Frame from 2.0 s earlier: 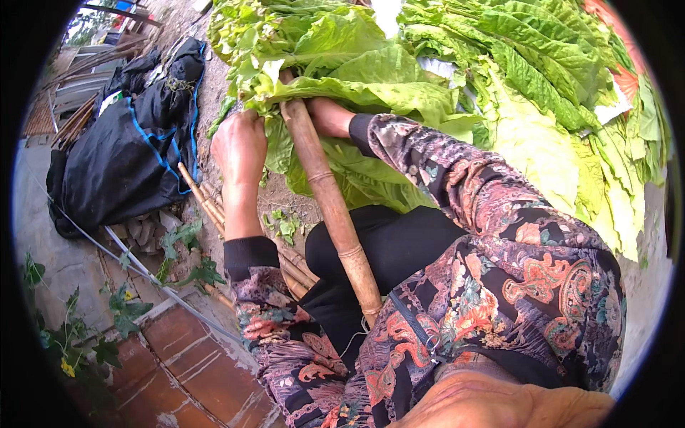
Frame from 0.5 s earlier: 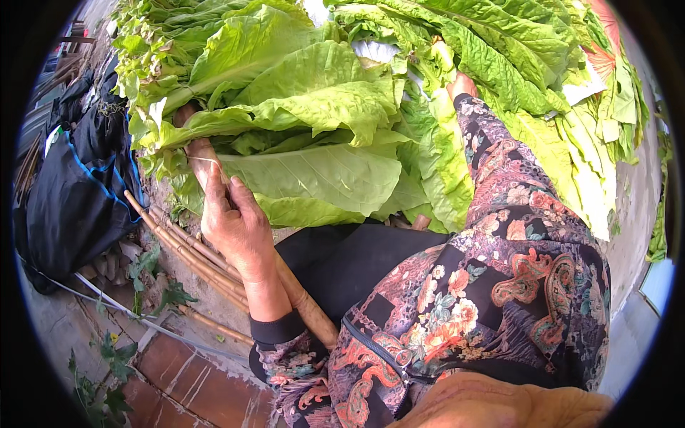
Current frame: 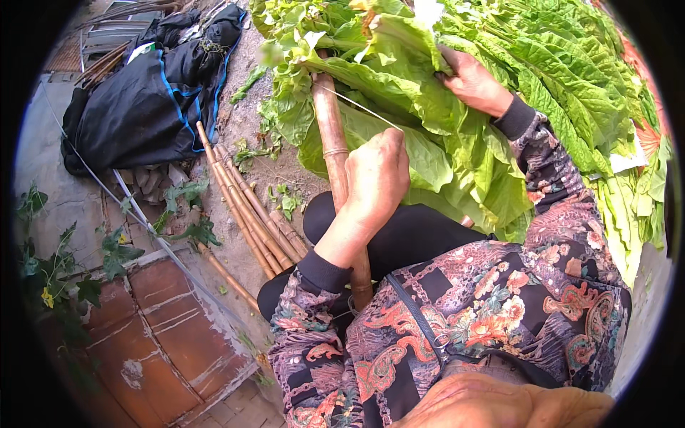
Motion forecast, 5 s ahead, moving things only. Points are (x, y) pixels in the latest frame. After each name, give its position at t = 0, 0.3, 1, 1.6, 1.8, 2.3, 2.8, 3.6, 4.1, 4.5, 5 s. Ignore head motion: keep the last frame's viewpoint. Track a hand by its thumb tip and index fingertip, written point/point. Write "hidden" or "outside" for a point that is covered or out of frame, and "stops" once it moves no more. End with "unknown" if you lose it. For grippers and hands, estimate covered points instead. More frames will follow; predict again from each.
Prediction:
thin white string: (366, 110) (369, 101) (373, 86) (376, 84) (374, 90) (357, 129) (359, 110) (360, 88) (362, 81) (359, 88) (399, 104)
bunch of tobacco leaves with a brown scrap: (449, 107) (435, 74) (399, 98) (399, 98) (399, 98) (399, 98) (399, 98) (399, 98) (399, 98) (399, 98) hidden
bunch of green tobacco leaves: hidden hidden hidden (520, 168) (512, 157) (449, 179) (392, 157) (409, 132) stops
bunch of crinkled tobacco leaves: hidden hidden hidden hidden hidden hidden hidden (533, 145) (532, 147) (509, 164) (488, 52)
left hand: (401, 139)/(399, 138) (278, 83)/(279, 79) (393, 109)/(394, 109) (400, 104)/(400, 103) (400, 108)/(400, 109) (366, 154)/(365, 151) (293, 113)/(291, 113) (375, 108)/(362, 89) (379, 104)/(363, 78) (379, 112)/(365, 90) (440, 127)/(436, 124)
right hand: (440, 69)/(429, 51) (368, 93)/(350, 86) (432, 83)/(428, 83) (507, 119)/(512, 112) (498, 98)/(506, 90) (387, 158)/(383, 147) (346, 145)/(340, 139) (488, 112)/(487, 102) (482, 102)/(493, 101) (496, 120)/(500, 120) (376, 81)/(370, 76)

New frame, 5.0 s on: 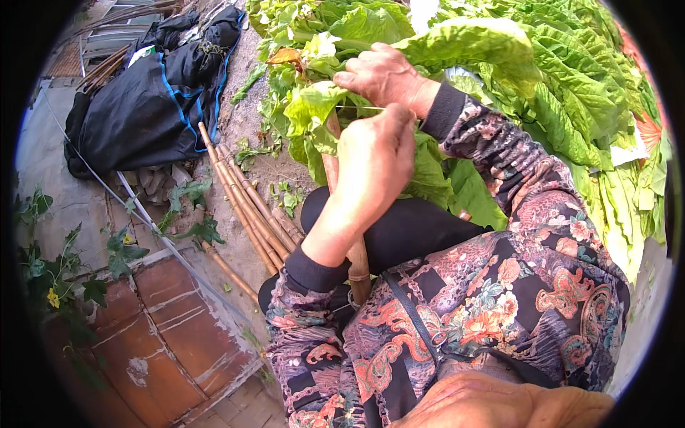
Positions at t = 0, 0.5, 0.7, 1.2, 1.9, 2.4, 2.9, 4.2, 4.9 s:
thin white string: (369, 107) (305, 118) (290, 121) (369, 112) (374, 108) (349, 143) hidden (342, 107) hidden
bunch of crinkled tobacco leaves: (466, 45) (435, 88) (391, 104) stops
bunch of broad smooth tobacco leaves: hidden hidden hidden (515, 148) (519, 150) (457, 191) (370, 188) (398, 163) (398, 163)
left hand: (410, 125)/(407, 122) (279, 129)/(281, 126) (271, 139)/(275, 139) (381, 124)/(382, 123) (388, 117)/(388, 115) (367, 167)/(368, 163) (276, 173)/(280, 165) (356, 112)/(351, 112) (356, 112)/(345, 111)
right hand: (353, 84)/(347, 80) (352, 105)/(354, 74) (333, 120)/(334, 89) (455, 112)/(462, 112) (479, 120)/(483, 112) (411, 169)/(407, 161) (319, 182)/(308, 166) (495, 188)/(494, 186) (540, 182)/(552, 174)

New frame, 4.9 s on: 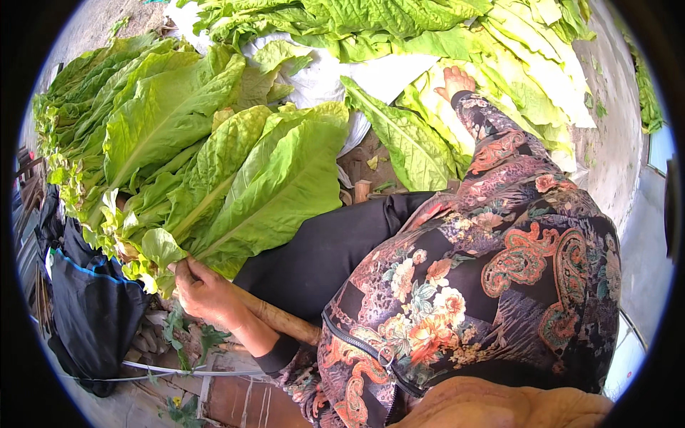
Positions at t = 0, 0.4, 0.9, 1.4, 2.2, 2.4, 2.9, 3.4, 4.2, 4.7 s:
bamboo pole strung with leaves: (252, 305) (252, 305) (252, 305) (252, 305) (252, 305) (252, 305) (252, 305) (252, 305) (252, 316) (216, 356)
thin white string: hidden hidden (182, 266) (184, 268) (188, 271) (192, 276) hidden hidden (310, 382) (310, 382)
bunch of broad smooth tobacco leaves: (276, 182) (276, 182) (276, 182) (276, 182) (276, 182) (276, 182) (276, 182) (276, 182) (306, 211) (248, 244)
bunch of yellow-green mottled tobacco leaves: (433, 123) (436, 151) (456, 149) (428, 146) (378, 130) (395, 142) (186, 225) (178, 226) (233, 287) (170, 258)
left hand: (188, 258)/(183, 259) (189, 270)/(184, 269) (192, 271)/(185, 266) (192, 270)/(187, 267) (191, 270)/(186, 269) (195, 287)/(191, 284) (195, 357)/(193, 351) (217, 295)/(214, 291) (337, 347)/(291, 346) (287, 396)/(259, 377)
right hand: (439, 88)/(447, 70) (437, 144)/(447, 141) (482, 125)/(475, 122) (472, 152)/(464, 152) (355, 113)/(356, 97) (359, 113)/(351, 91) (211, 287)/(199, 296) (207, 265)/(170, 241) (470, 222)/(473, 212) (440, 231)/(446, 222)

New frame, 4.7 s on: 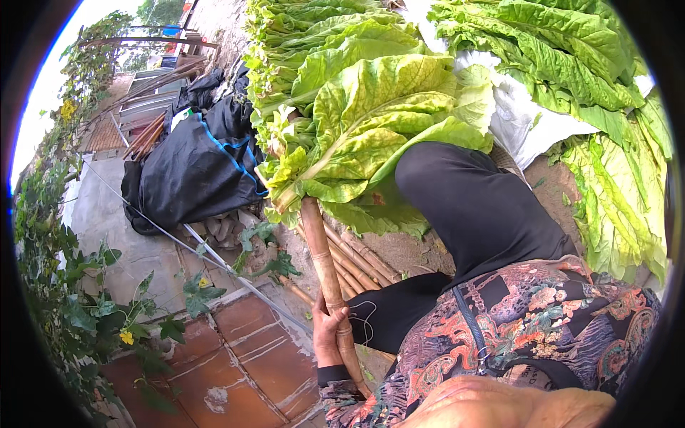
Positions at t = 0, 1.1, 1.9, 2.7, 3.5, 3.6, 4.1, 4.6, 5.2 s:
bamboo pole strung with leaves: (317, 235) (388, 233) (404, 168) stops
thin white string: (364, 319) hidden (423, 238) (469, 137) (493, 133) (492, 135) (474, 147) stops
bunch of broad smooth tobacco leaves: (412, 177) (432, 212) (459, 155) stops
bunch of yellow-green mottled tobacco leaves: (380, 118) (430, 134) (434, 107) (421, 95) stops
bunch of brown-spotted tobacco leaves: hidden hidden hidden (642, 194) (645, 185) (643, 198) (627, 216) (620, 206) (606, 198)
left hand: (348, 310)/(331, 283) (440, 305)/(403, 279) (436, 262)/(433, 263) (491, 194)/(487, 178) (519, 189)/(504, 173) (517, 189)/(503, 173) (499, 198)/(487, 185) (508, 196)/(495, 182) (506, 194)/(495, 179)
right hand: (548, 268)/(553, 268) (612, 282)/(616, 274) (391, 135)/(400, 98) (642, 168)/(657, 147) (655, 195)/(652, 191) (651, 207)/(650, 203) (639, 199)/(641, 194) (640, 177)/(642, 167) (624, 177)/(631, 173)

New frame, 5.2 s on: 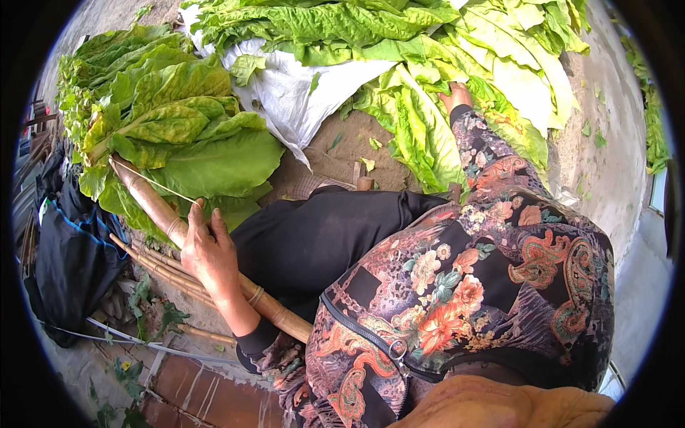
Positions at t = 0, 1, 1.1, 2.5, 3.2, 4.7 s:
thin white string: (157, 183) (136, 246) (129, 256) (122, 184) (137, 167) hidden
bunch of brown-spotted tobacco leaves: (428, 123) (402, 108) (381, 111) (239, 163) (264, 161) (264, 161)
bunch of long light green tobacco leaves: hidden hidden hidden (441, 115) (441, 115) (170, 88)
left hand: (214, 206)/(200, 196) (184, 271)/(178, 260) (176, 279)/(171, 268) (140, 189)/(142, 185) (154, 170)/(151, 168) (58, 227)/(62, 221)
right hand: (446, 93)/(457, 85) (377, 88)/(366, 77) (340, 96)/(328, 85) (148, 198)/(141, 185) (423, 97)/(430, 71) (133, 207)/(111, 224)

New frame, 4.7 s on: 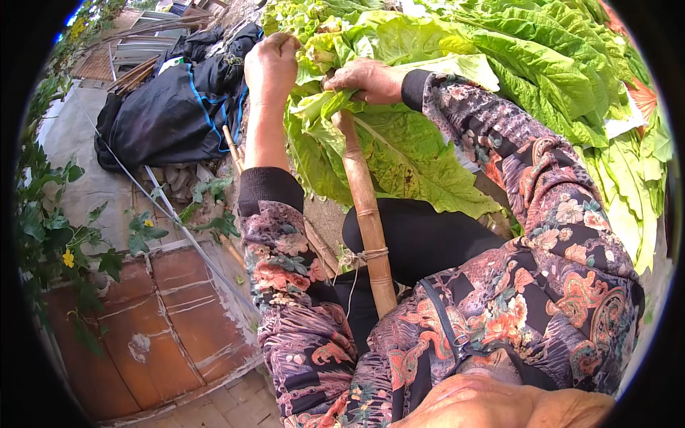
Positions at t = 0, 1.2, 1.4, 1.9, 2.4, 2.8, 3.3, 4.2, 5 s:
thin white string: hidden (396, 95) (393, 96) (419, 90) (381, 88) (387, 93) (368, 105) (328, 131) (320, 228)
bunch of long light green tobacco leaves: (417, 53) (406, 88) stops
pale tobacco leaves with thick stalk: hidden (544, 214) (547, 214) (506, 171) (478, 162) (480, 155) (477, 169) (405, 172) (376, 162)
green tobacco leaf: hidden hidden hidden (553, 148) (528, 154) (514, 157) (544, 161) hidden hidden
left hand: (290, 41)/(292, 43) (411, 122)/(414, 125) (410, 123)/(411, 124) (445, 122)/(432, 116) (393, 128)/(391, 122) (405, 126)/(400, 125) (392, 136)/(392, 130) (366, 167)/(363, 155) (293, 136)/(298, 129)
right hand: (352, 95)/(326, 88) (551, 172)/(554, 168) (551, 188)/(554, 188) (533, 198)/(530, 182) (524, 153)/(524, 152) (523, 166)/(523, 157) (549, 171)/(553, 159) (395, 203)/(386, 164) (348, 156)/(346, 157)

